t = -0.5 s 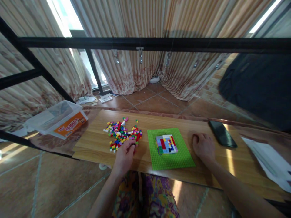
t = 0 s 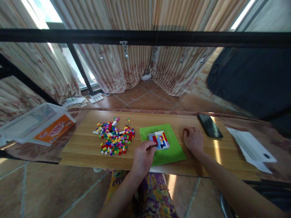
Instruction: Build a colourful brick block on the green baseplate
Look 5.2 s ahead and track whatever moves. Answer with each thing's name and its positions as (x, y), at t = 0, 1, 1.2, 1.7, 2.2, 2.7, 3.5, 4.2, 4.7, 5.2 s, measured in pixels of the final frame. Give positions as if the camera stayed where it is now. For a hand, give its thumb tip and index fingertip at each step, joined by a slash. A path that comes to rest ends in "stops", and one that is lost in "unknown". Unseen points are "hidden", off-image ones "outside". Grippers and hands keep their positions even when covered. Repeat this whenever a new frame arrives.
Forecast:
small green brick: (156, 145) (166, 146) (166, 146) (166, 145) hidden hidden hidden hidden hidden hidden
left hand: (155, 147)/(158, 146) (164, 147)/(166, 145) (164, 146)/(166, 146) (165, 145)/(168, 146) (168, 143)/(167, 145) (167, 144)/(166, 144) (162, 141)/(162, 142) (159, 142)/(159, 140) (157, 142)/(157, 138) (160, 138)/(157, 138)

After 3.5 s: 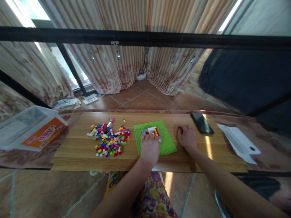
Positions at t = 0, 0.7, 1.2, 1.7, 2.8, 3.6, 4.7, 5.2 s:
small blue brick: hidden hidden hidden hidden hidden (133, 130) (154, 137) (152, 134)
left hand: (157, 141)/(157, 141) (155, 141)/(154, 140) (153, 142)/(153, 138) (155, 138)/(153, 138) (126, 136)/(128, 134) (133, 132)/(135, 132) (153, 138)/(156, 138) (151, 143)/(154, 137)

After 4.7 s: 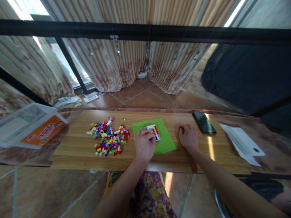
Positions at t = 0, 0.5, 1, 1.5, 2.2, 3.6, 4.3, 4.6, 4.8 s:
left hand: (154, 138)/(156, 137) (151, 143)/(154, 137) (153, 146)/(156, 140) (153, 145)/(156, 140) (147, 156)/(146, 141) (144, 150)/(145, 132) (152, 150)/(147, 131) (155, 147)/(147, 133) (154, 142)/(148, 138)

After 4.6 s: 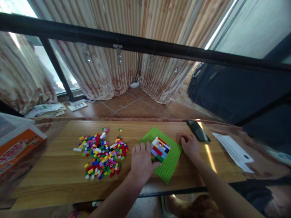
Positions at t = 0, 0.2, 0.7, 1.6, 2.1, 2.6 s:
green baseplate with colourful brick block: (160, 152) (161, 149) (155, 145) (150, 142) stops
small lime green brick: (121, 130) (121, 130) (121, 130) (133, 133) (142, 135) (143, 136)
left hand: (158, 162)/(148, 145) (156, 156)/(148, 151) (147, 153)/(147, 154) (119, 131)/(120, 131) (141, 136)/(143, 134) (146, 138)/(145, 136)
right hand: (182, 137)/(181, 137) (184, 138)/(181, 137) (159, 139)/(158, 136) (152, 137)/(151, 137) (156, 132)/(152, 131) (145, 141)/(140, 138)

